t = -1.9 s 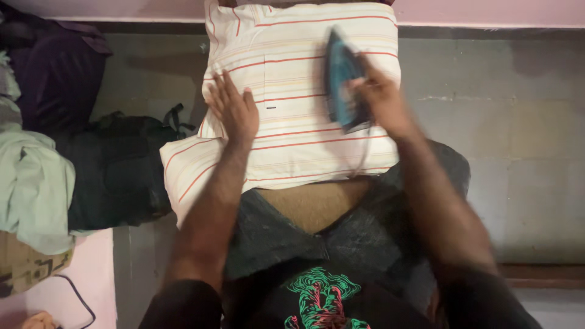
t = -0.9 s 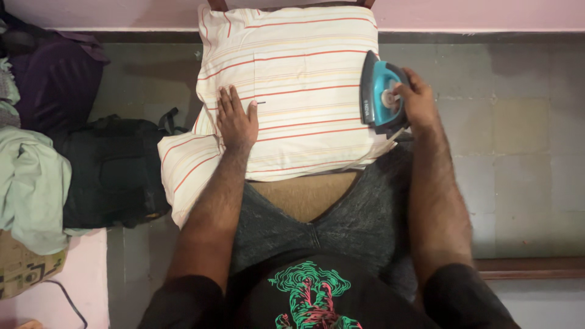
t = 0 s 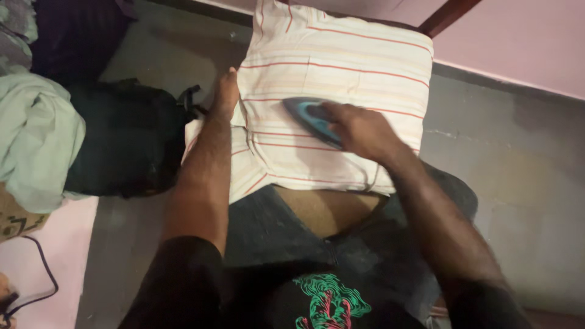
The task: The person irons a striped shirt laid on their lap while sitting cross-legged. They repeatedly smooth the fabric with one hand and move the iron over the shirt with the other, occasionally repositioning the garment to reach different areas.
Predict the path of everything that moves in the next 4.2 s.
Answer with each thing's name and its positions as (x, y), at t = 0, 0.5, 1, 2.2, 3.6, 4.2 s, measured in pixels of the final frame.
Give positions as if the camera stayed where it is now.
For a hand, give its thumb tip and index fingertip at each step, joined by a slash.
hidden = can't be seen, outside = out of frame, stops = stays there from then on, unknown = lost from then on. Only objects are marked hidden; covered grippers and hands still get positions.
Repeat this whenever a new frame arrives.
teal and black clothes iron: (316, 120) (289, 85) (276, 83) (276, 99) (318, 77) (311, 131)
left hand: (235, 70)/(237, 74) (247, 78)/(242, 77) (249, 73)/(248, 78) (247, 74)/(246, 77) (278, 41)/(283, 29) (295, 62)/(285, 30)
right hand: (334, 128)/(326, 103) (289, 80)/(286, 67) (277, 86)/(274, 75) (275, 104)/(269, 94) (322, 72)/(320, 57) (315, 146)/(311, 127)

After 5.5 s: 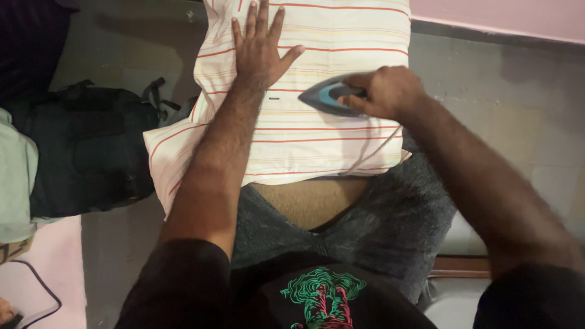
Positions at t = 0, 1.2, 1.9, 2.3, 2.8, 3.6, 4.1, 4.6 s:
teal and black clothes iron: (336, 96) (293, 75) (359, 79) (367, 82) (376, 84) (389, 83) (410, 84) (416, 86)
left hand: (302, 49)/(281, 8) (247, 61)/(224, 39) stops
right hand: (340, 102)/(347, 84) (295, 67)/(305, 49) (369, 63)/(380, 47) (378, 71)/(387, 51) (388, 73)/(397, 54) (404, 69)/(413, 54) (433, 67)/(433, 61) (442, 66)/(439, 67)

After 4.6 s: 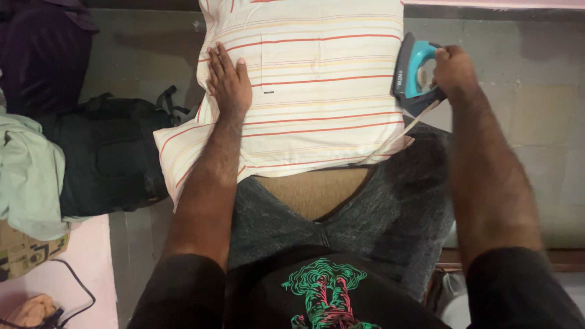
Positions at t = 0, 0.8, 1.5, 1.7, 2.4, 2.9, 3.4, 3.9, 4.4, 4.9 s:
teal and black clothes iron: (417, 74) (270, 95) (356, 90) (368, 88) (407, 89) (340, 51) (302, 29) (304, 42) (302, 16) (307, 35)
left hand: (243, 61)/(219, 43) (235, 82)/(226, 59) (271, 97)/(253, 61) (271, 96)/(254, 61) (271, 95)/(253, 61) (270, 53)/(259, 24) (295, 32)/(282, 4) (286, 17)/outside (286, 28)/outside (281, 29)/outside
right hand: (441, 51)/(440, 52) (285, 95)/(286, 65) (364, 79)/(376, 59) (379, 76)/(390, 58) (427, 73)/(430, 64) (357, 48)/(366, 23) (299, 22)/outside (305, 21)/(320, 5) outside (311, 5)/outside

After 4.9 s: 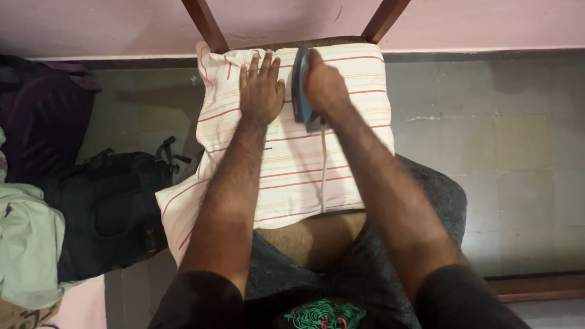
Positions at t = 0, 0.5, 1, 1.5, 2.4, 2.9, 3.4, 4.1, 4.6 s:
teal and black clothes iron: (304, 89) (319, 100) (326, 75) (325, 88) (327, 82) (332, 108) (337, 93) (358, 85) (370, 96)
right hand: (308, 65)/(314, 51) (322, 80)/(326, 65) (332, 51)/(337, 37) (327, 64)/(332, 49) (328, 57)/(334, 42) (334, 87)/(340, 71) (340, 69)/(346, 55) (362, 65)/(366, 48) (379, 76)/(384, 62)

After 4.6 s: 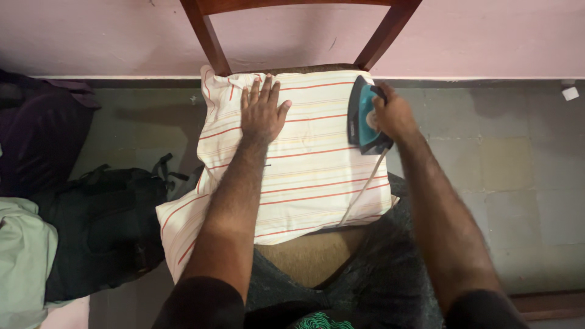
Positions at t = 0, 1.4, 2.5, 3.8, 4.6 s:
teal and black clothes iron: (367, 115) (398, 118) (324, 146) stops
right hand: (376, 97)/(379, 84) (416, 98)/(420, 92) (323, 178)/(331, 159) (374, 71)/(378, 70) (341, 92)/(350, 70)

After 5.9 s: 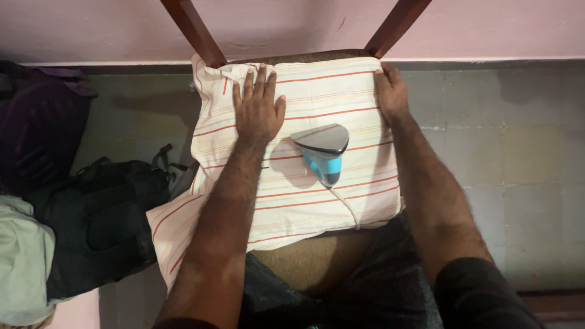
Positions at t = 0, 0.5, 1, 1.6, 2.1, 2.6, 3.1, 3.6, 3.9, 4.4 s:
teal and black clothes iron: (323, 152) (323, 152) (324, 150) (288, 112) (324, 105) (360, 97) (383, 93) (393, 89) (356, 126) (381, 135)
left hand: (283, 100)/(272, 74) (284, 99)/(273, 73) (277, 97)/(266, 77) (262, 103)/(255, 81) (262, 103)/(253, 81) (263, 103)/(255, 79) (264, 102)/(256, 80) (274, 102)/(258, 76) (276, 116)/(258, 89) (285, 134)/(266, 105)
right hand: (377, 73)/(378, 67) (361, 73)/(383, 62) (330, 183)/(339, 165) (292, 115)/(299, 88) (331, 95)/(337, 72) (374, 87)/(379, 67) (400, 83)/(396, 66) (407, 80)/(403, 63) (374, 130)/(377, 104) (397, 129)/(397, 114)

